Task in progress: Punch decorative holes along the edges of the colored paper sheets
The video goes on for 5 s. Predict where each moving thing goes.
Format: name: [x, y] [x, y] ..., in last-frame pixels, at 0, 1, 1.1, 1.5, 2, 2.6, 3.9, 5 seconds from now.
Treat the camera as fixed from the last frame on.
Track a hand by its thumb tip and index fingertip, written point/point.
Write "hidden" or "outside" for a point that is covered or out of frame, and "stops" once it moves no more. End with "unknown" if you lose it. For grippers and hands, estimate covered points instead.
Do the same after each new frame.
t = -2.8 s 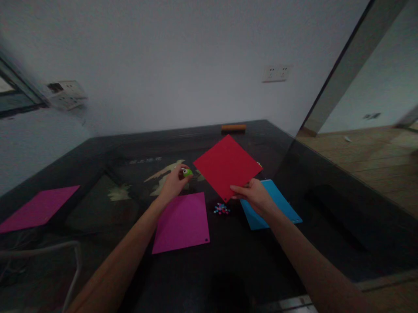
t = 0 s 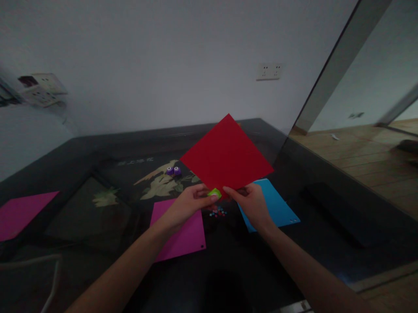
red paper sheet: [227, 159] [225, 180] [226, 181] [225, 178] stops
left hand: [219, 198]/[222, 188] [219, 198]/[222, 193] [220, 197]/[222, 193] [220, 197]/[222, 195] [221, 197]/[222, 195] [219, 196]/[222, 192] [220, 197]/[220, 199] [220, 197]/[223, 193]

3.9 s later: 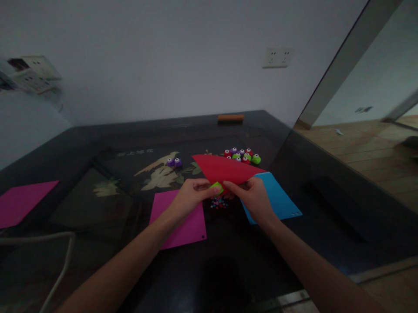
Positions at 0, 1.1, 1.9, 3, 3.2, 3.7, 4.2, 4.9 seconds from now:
red paper sheet: [226, 170] [226, 170] [229, 174] [229, 172] [229, 172] [229, 172] [229, 174] [257, 147]
green paper punch: [217, 188] [217, 187] [218, 189] [215, 203] [215, 203] [211, 199] [210, 193] [202, 174]
left hand: [223, 189]/[222, 192] [223, 189]/[225, 186] [224, 190]/[224, 189] [218, 213]/[223, 198] [215, 213]/[223, 198] [210, 208]/[221, 196] [213, 200]/[220, 191] [208, 178]/[211, 169]
right hand: [223, 182]/[223, 185] [224, 182]/[223, 181] [226, 179]/[224, 185] [230, 175]/[229, 181] [230, 175]/[228, 181] [229, 175]/[228, 182] [228, 178]/[227, 178] [258, 159]/[261, 154]

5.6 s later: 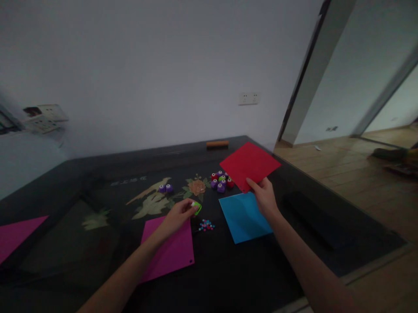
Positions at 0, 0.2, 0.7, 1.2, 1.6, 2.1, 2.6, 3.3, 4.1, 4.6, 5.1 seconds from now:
red paper sheet: [250, 165] [250, 165] [251, 163] [252, 163] [251, 163] [227, 178] [217, 186] [227, 192] [247, 214] stops
green paper punch: [197, 207] [205, 203] [212, 189] stops
left hand: [199, 207]/[199, 209] [207, 202]/[207, 202] [215, 190]/[213, 189] [215, 188]/[214, 185] [213, 189]/[210, 182] [197, 176]/[204, 178] [200, 182]/[200, 182] [209, 191]/[209, 188] [229, 216]/[229, 219] [230, 220]/[231, 218] [248, 244]/[251, 226]
right hand: [246, 178]/[249, 172] [247, 178]/[250, 171] [248, 178]/[249, 171] [249, 177]/[250, 170] [249, 177]/[249, 170] [235, 191]/[232, 182] [233, 191]/[228, 186] [246, 181]/[247, 178] [255, 195]/[254, 193] [252, 196]/[253, 193] [251, 192]/[247, 191]

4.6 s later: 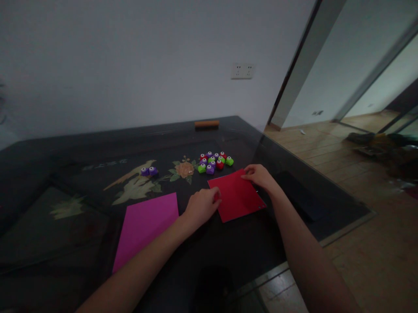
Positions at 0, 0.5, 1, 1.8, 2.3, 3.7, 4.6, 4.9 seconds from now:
left hand: [219, 200]/[220, 199] [236, 222]/[240, 205] [235, 217]/[239, 206] [235, 217]/[238, 205] [235, 217]/[238, 205] [131, 206]/[137, 197] [143, 219]/[143, 200] [143, 219]/[142, 201]
right hand: [242, 177]/[243, 174] [241, 173]/[237, 172] [240, 173]/[236, 173] [246, 170]/[238, 171] [240, 173]/[235, 172] [234, 163]/[231, 162] [165, 220]/[167, 194] [164, 220]/[168, 196]

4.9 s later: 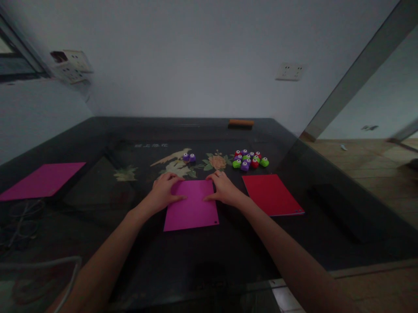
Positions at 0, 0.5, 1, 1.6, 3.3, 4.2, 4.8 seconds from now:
magenta paper sheet: [191, 204] [193, 205] [191, 201] [194, 182] [146, 150] [154, 152] [198, 178]
purple paper punch: [192, 158] [192, 158] [192, 158] [192, 158] [192, 156] hidden [240, 185]
left hand: [185, 196]/[184, 181] [183, 190]/[185, 183] [183, 190]/[180, 192] [183, 181]/[183, 187] [157, 164]/[158, 171] [163, 166]/[164, 173] [205, 194]/[202, 195]
right hand: [203, 202]/[206, 182] [203, 201]/[205, 178] [204, 196]/[208, 178] [211, 184]/[213, 180] [189, 159]/[188, 154] unknown

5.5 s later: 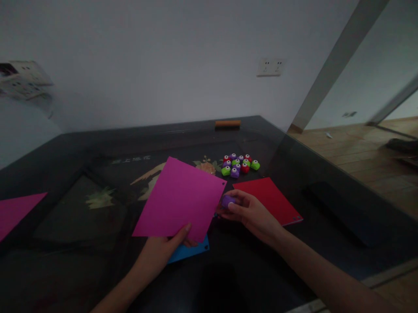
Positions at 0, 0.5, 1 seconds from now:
left hand: [191, 226]/[193, 242] [191, 228]/[192, 245] [184, 238]/[191, 239]

